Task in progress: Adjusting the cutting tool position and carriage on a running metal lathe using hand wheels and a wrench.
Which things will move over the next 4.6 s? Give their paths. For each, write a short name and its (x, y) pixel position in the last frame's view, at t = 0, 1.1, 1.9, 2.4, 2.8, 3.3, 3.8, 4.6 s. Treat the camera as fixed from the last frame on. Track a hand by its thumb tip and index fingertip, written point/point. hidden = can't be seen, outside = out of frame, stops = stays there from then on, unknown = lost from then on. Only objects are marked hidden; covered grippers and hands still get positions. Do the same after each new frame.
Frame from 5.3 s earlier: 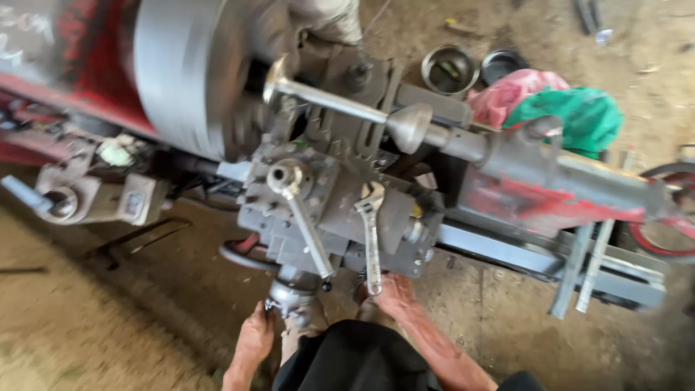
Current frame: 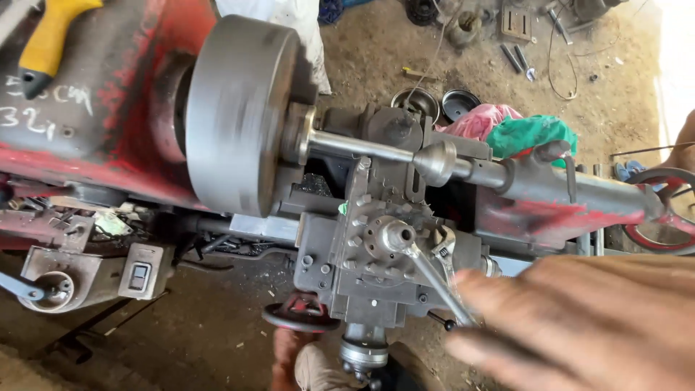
dark carriage handwheel with red spokes: (301, 316) (307, 321) (318, 319) stops
cross-slide crank with silver dial: (364, 356) (364, 356) (364, 356) (368, 364) (370, 359) (363, 364) (382, 351) (381, 353)
small silver compound slide dial: (489, 268) (489, 268) (500, 270) (509, 273) stops
feed lever with black ball knob: (447, 325) (447, 325) (447, 325) (447, 325) (447, 325) (450, 326) (447, 317) (441, 305)
left hand: (305, 332)/(305, 339) (342, 344)/(342, 345) (330, 390)/(322, 373) outside/(399, 389) outside (367, 377)/(357, 384) (401, 375)/(374, 362) (400, 386)/(376, 367)
right hand: (481, 327)/(481, 263) (507, 299)/(518, 260) (510, 281)/(508, 265) (501, 282)/(513, 252) (509, 338)/(515, 340) (466, 333)/(461, 332) (445, 327)/(450, 318) (457, 330)/(456, 316)

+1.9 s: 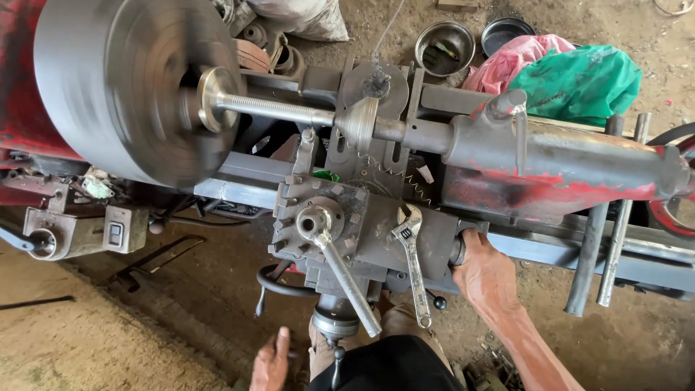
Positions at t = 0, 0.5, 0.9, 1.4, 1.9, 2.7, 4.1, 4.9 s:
feed lever with black ball knob: (439, 302) (439, 302) (439, 302) (437, 297) (436, 288) (434, 275) (430, 277) hidden
left hand: (290, 346)/(282, 330) (351, 360)/(354, 354) (345, 364)/(339, 360) (324, 339)/(317, 343) (327, 346)/(314, 329) (336, 354)/(324, 332) (338, 356)/(314, 343) (343, 351)/(312, 336)
right hand: (470, 262)/(470, 243) (450, 264)/(473, 230) (458, 323)/(471, 325) (440, 308)/(436, 307) (419, 299)/(429, 290) (437, 303)/(438, 289) (433, 282)/(425, 279) (424, 293)/(424, 295)

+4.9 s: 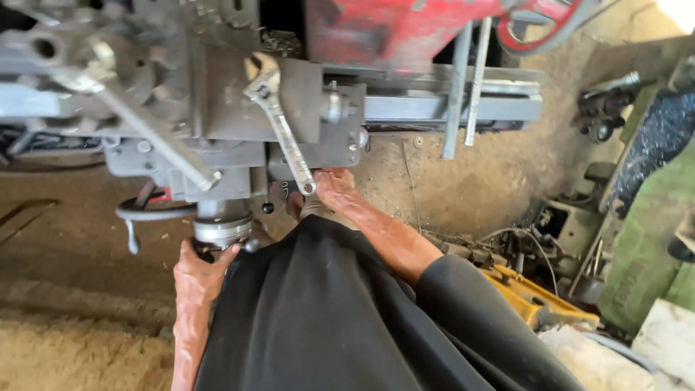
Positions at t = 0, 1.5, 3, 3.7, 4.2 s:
cross-slide crank with silver dial: (223, 231) (223, 230) (216, 227) (211, 228) (208, 228)
left hand: (238, 248)/(201, 246) (242, 241)/(200, 238) (229, 240)/(181, 236) (225, 242)/(170, 238) (221, 241)/(165, 238)
right hand: (318, 176)/(319, 178) (324, 180)/(321, 182) (311, 177)/(315, 171) (307, 178)/(311, 169) (304, 179)/(308, 167)

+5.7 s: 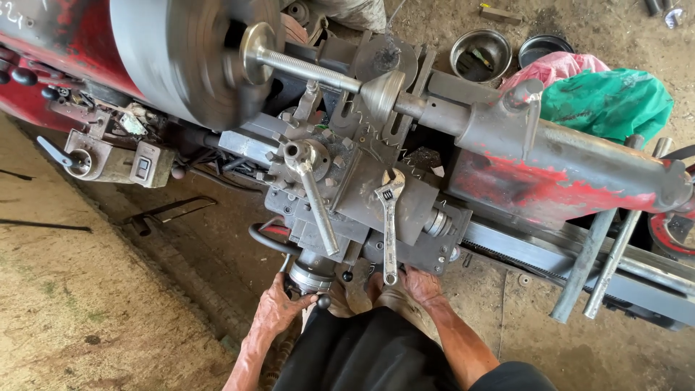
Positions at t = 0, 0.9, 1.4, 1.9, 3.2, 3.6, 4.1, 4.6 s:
cross-slide crank with silver dial: (309, 279) (306, 277) (305, 277) (302, 275) (296, 273) (294, 273) stops
feed lever with black ball knob: (405, 269) (401, 268) (399, 268) (398, 267) (393, 265) stops
left hand: (316, 297)/(278, 272) (312, 294)/(285, 277) (310, 293)/(286, 284) (307, 293)/(273, 270) (301, 291)/(263, 267) (298, 291)/(262, 267) stops
right hand: (398, 272)/(404, 264) (394, 270)/(401, 267) (392, 270)/(399, 267) (390, 269)/(398, 266) (386, 267)/(394, 266) (385, 267)/(393, 265) stops

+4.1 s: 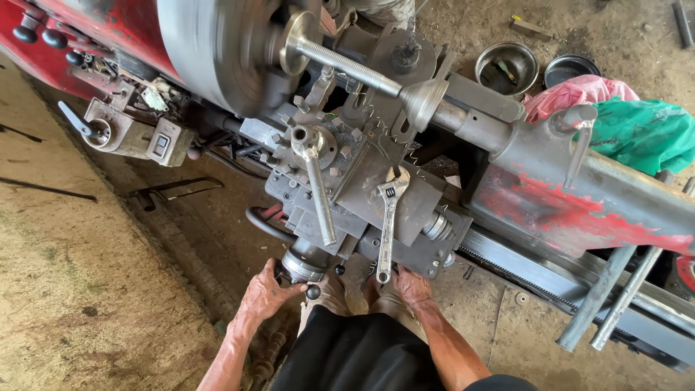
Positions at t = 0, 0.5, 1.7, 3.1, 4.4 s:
cross-slide crank with silver dial: (302, 268) (301, 266) (296, 262) (287, 259) (283, 256)
left hand: (305, 287)/(270, 257) (304, 285)/(269, 256) (299, 283)/(263, 253) (282, 286)/(253, 255) (284, 288)/(285, 282)
right hand: (390, 270)/(397, 266) (387, 269)/(397, 272) (382, 268)/(392, 267) (375, 269)/(390, 277) (370, 266)/(384, 260)

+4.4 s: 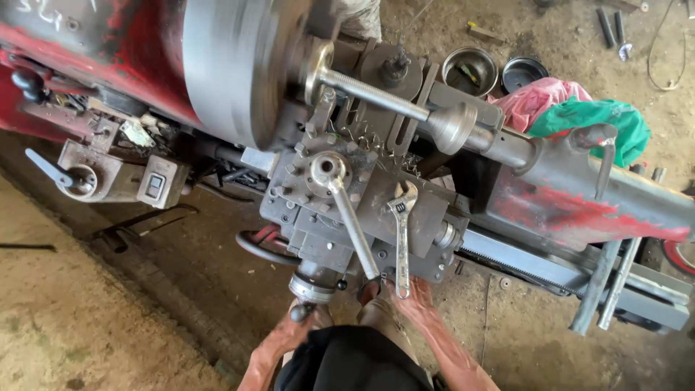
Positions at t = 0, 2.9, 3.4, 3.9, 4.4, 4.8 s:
dark carriage handwheel with red spokes: (267, 245) hidden hidden (305, 264) stops
cross-slide crank with silver dial: (311, 290) (353, 304) (357, 309) (360, 314) (352, 310) (361, 314)

